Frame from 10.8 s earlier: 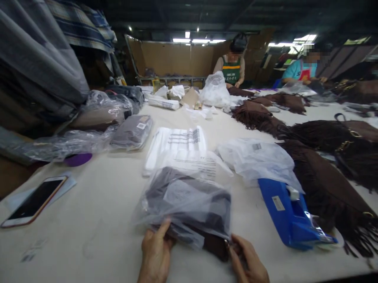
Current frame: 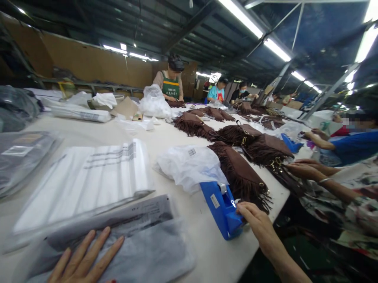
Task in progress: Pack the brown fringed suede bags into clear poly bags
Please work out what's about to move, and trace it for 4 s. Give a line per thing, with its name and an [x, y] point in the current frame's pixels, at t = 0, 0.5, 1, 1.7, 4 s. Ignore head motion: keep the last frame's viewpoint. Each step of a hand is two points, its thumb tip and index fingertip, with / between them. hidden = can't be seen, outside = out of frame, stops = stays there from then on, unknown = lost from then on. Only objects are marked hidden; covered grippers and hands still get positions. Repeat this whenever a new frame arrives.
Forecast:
brown suede bag in clear poly bag: hidden hidden [114, 263] [111, 263] [109, 257]
right hand: [240, 205]/[240, 214] [253, 237]/[249, 241] [176, 247]/[180, 257] [157, 230]/[156, 219] outside

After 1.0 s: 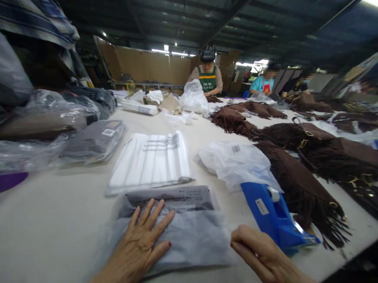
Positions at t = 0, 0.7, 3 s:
left hand: [167, 240]/[174, 215] [169, 240]/[175, 214] [132, 236]/[136, 211]
right hand: [227, 238]/[229, 249] [204, 216]/[201, 205] [150, 245]/[162, 253]

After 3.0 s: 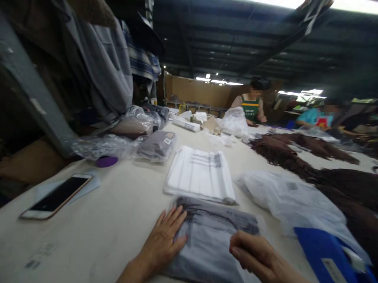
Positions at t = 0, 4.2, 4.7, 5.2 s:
brown suede bag in clear poly bag: [210, 240] hidden [157, 140] [157, 140]
brown fringed suede bag: [351, 216] outside outside [333, 255]
right hand: [220, 252]/[226, 266] [373, 228]/outside outside outside/[325, 209]

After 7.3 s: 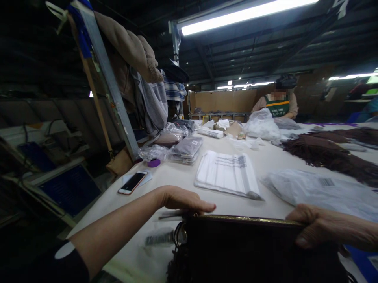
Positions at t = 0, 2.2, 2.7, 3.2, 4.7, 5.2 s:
brown fringed suede bag: [251, 252] hidden [239, 230] [221, 232] [217, 231] [215, 232]

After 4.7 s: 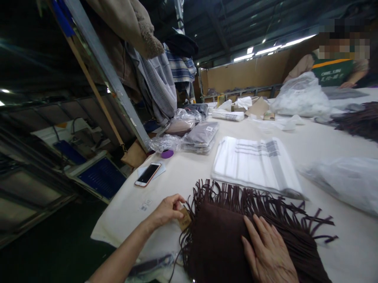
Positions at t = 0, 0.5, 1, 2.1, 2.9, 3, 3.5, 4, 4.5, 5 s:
left hand: [179, 217]/[182, 207] [174, 241]/[179, 247] [180, 256]/[188, 247] [175, 237]/[184, 215] [163, 271]/[170, 247] [178, 256]/[178, 250] [178, 220]/[172, 226] [173, 218]/[174, 211] [177, 220]/[187, 216] [182, 215]/[192, 209]

